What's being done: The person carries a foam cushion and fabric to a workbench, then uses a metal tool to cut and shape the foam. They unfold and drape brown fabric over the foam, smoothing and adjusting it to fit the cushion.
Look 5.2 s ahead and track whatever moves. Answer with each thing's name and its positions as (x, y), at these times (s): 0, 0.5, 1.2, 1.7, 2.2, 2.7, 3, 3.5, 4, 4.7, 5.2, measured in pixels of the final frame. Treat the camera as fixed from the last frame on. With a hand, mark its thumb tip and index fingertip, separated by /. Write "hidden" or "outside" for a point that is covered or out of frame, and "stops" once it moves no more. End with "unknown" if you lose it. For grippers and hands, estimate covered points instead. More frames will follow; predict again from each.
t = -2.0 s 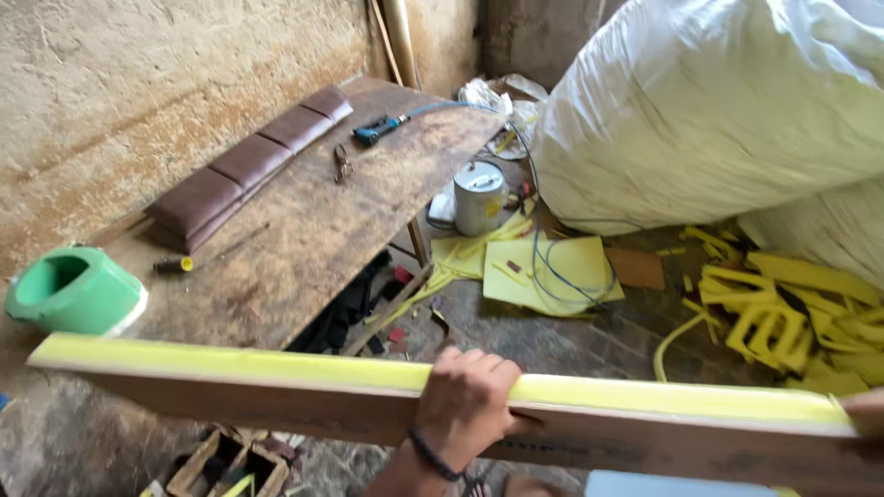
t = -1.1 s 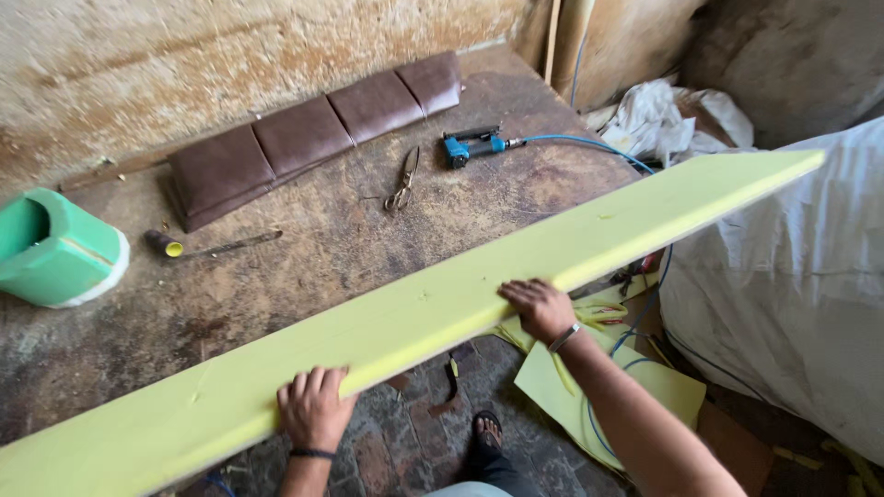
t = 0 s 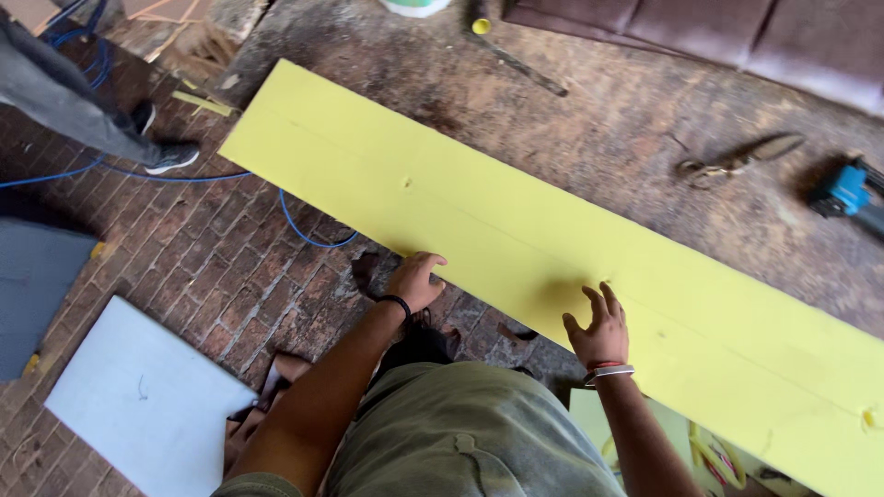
long flat metal blade: (522, 66) (522, 66) (522, 66) (522, 66) (522, 66) (522, 66) (522, 66) (572, 128) (579, 184) outside outside
left hand: (441, 285)/(440, 264) (415, 224)/(408, 201) (438, 264)/(453, 233) (429, 282)/(435, 245) (411, 253)/(410, 237) (363, 222)/(367, 215) (376, 194)/(381, 184) (455, 204)/(466, 173) (466, 229)/(484, 179) (488, 246)/(497, 200) (667, 420)/(689, 392)
right hand: (567, 317)/(586, 289) (534, 335)/(579, 297) (547, 351)/(604, 364) (550, 327)/(565, 320) (505, 279)/(514, 269) (467, 250)/(478, 243) (536, 184)/(553, 175) (596, 127)/(612, 98) (591, 203)/(587, 195) outside outside

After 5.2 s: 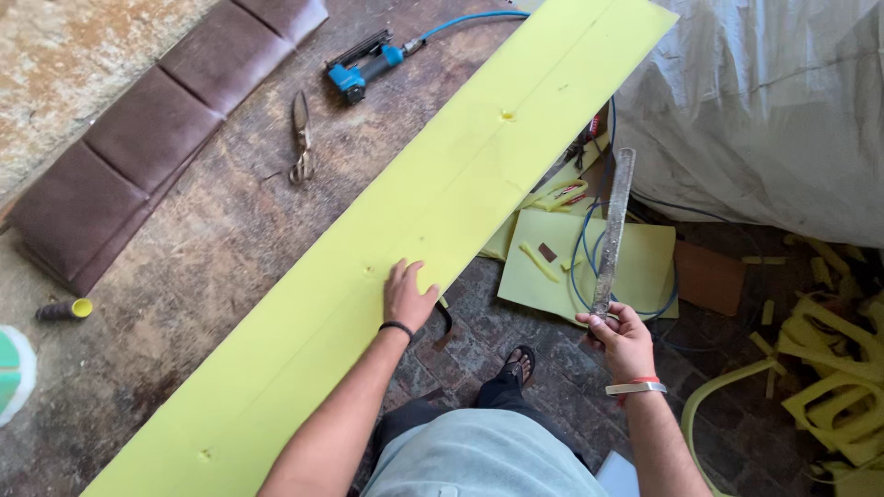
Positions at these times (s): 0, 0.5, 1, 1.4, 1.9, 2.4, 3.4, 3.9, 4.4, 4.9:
long flat metal blade: (615, 237) (633, 175) (661, 120) (678, 98) (658, 54) (673, 22) (603, 117) (584, 148) (576, 151) (565, 152)
left hand: (435, 288)/(419, 265) (528, 235)/(521, 190) (528, 229)/(530, 200) (580, 131)/(576, 103) (578, 100)/(580, 66) (575, 95)/(577, 61) (581, 85)/(587, 62) (578, 76)/(587, 50) (527, 180)/(526, 147) (539, 176)/(535, 142)
right hand: (593, 317)/(597, 308) (604, 277)/(601, 269) (629, 233)/(627, 227) (634, 193)/(625, 196) (598, 134)/(589, 136) (601, 109)/(593, 117) (560, 187)/(554, 192) (545, 215)/(539, 220) (529, 232)/(523, 241) (512, 250)/(507, 260)

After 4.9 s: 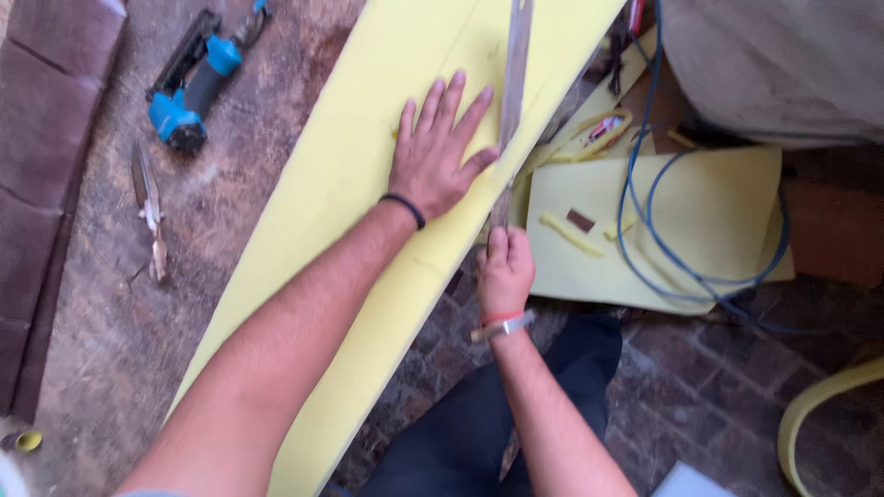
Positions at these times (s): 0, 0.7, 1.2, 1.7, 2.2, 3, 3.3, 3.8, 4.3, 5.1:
long flat metal blade: (511, 117) (446, 304) (428, 282) (406, 281) (386, 327) (335, 399) (317, 496) (291, 493) outside outside
left hand: (496, 149)/(485, 89) (403, 302)/(393, 249) (406, 268)/(397, 217) (330, 421)/(318, 364) (333, 420)/(321, 369) (286, 492)/(276, 447) outside/(239, 487) outside outside/(230, 495) outside
right hand: (486, 259)/(481, 276) (438, 370)/(433, 382) (418, 375)/(413, 386) (398, 386)/(391, 395) (372, 439)/(366, 448) outside outside outside outside outside

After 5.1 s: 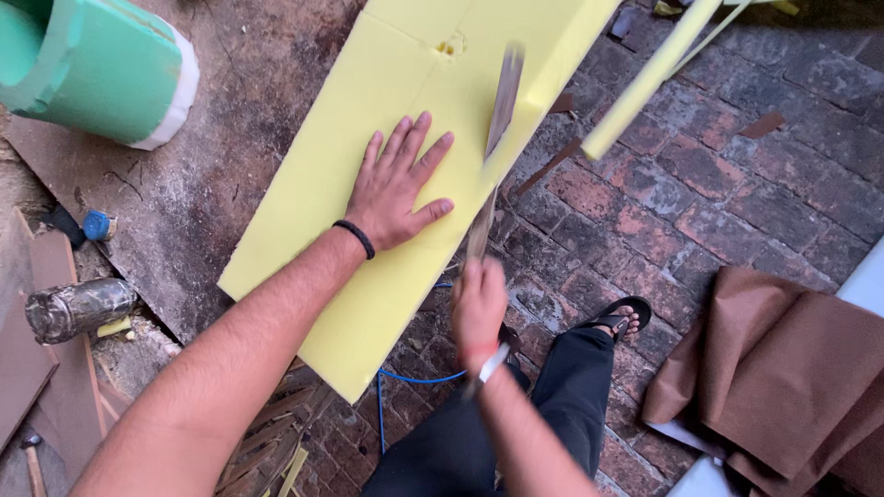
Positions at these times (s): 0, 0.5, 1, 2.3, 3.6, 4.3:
long yellow foam-covered board: (435, 76) (435, 76) (435, 76) (435, 76) (497, 36) (505, 15)
long flat metal blade: (495, 155) (474, 161) (434, 224) (569, 341) (746, 58) outside
left hand: (453, 204)/(447, 137) (386, 283)/(378, 220) (383, 268)/(375, 209) (398, 241)/(401, 195) (459, 246)/(402, 207) (437, 248)/(380, 217)
right hand: (470, 269)/(465, 282) (451, 293)/(447, 308) (411, 332)/(405, 346) (537, 432)/(526, 440) (800, 176)/(785, 199) outside

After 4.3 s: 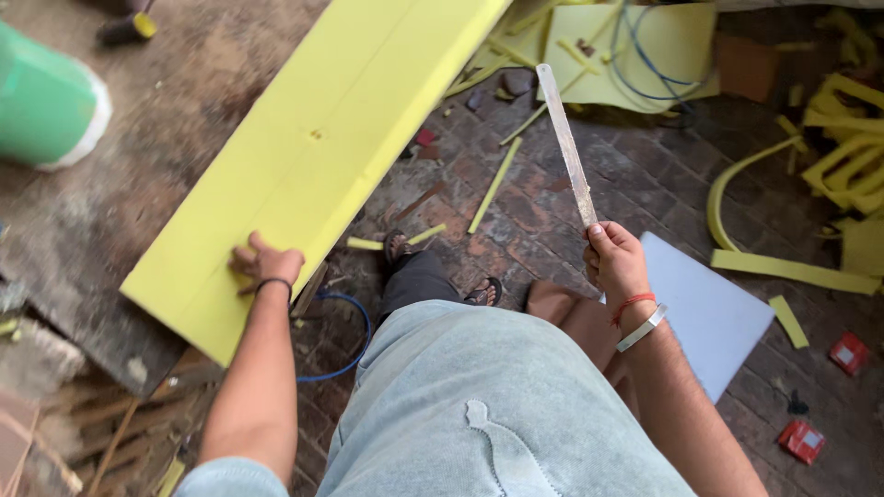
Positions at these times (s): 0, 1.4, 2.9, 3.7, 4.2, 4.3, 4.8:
long yellow foam-covered board: (352, 97) (449, 43) outside (453, 38) (450, 90) (444, 86) outside
long flat metal blade: (568, 149) outside outside outside (315, 86) (330, 85) outside
left hand: (298, 260)/(251, 234) (406, 57)/(362, 32) outside (480, 34)/(476, 34) (467, 82)/(483, 79) (466, 86)/(482, 83) (537, 55)/(538, 71)
right hand: (593, 224)/(586, 238) (576, 61)/(567, 69) outside outside (376, 60)/(369, 57) (385, 60)/(382, 59) outside

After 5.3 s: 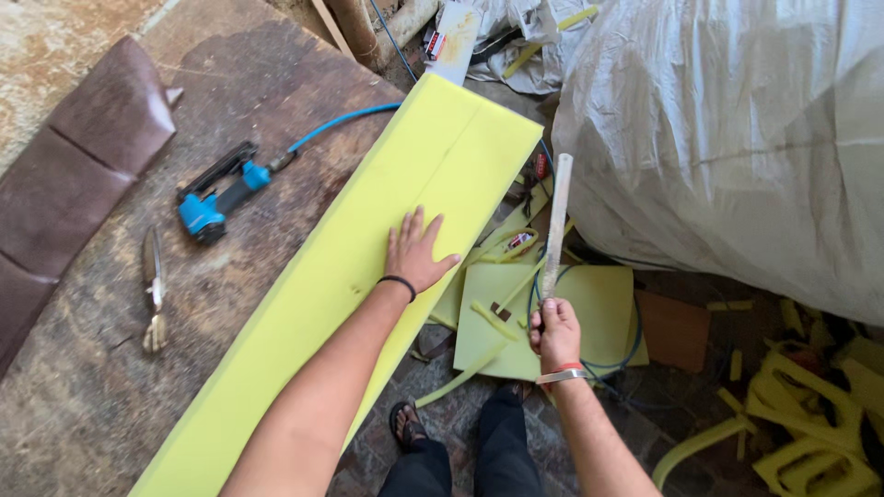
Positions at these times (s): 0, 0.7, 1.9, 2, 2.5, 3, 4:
long flat metal blade: (557, 231) (505, 196) (484, 197) (473, 236) (459, 254) (460, 239) (429, 270)
left hand: (453, 256)/(436, 215) (460, 224)/(448, 181) (466, 217)/(454, 175) (466, 215)/(454, 174) (469, 205)/(456, 168) (433, 265)/(429, 222) (417, 296)/(410, 251)
right hand: (550, 298)/(541, 303) (495, 242)/(489, 250) (474, 257)/(469, 266) (468, 279)/(462, 285) (453, 303)/(447, 309) (446, 312)/(442, 325) (407, 365)/(401, 374)

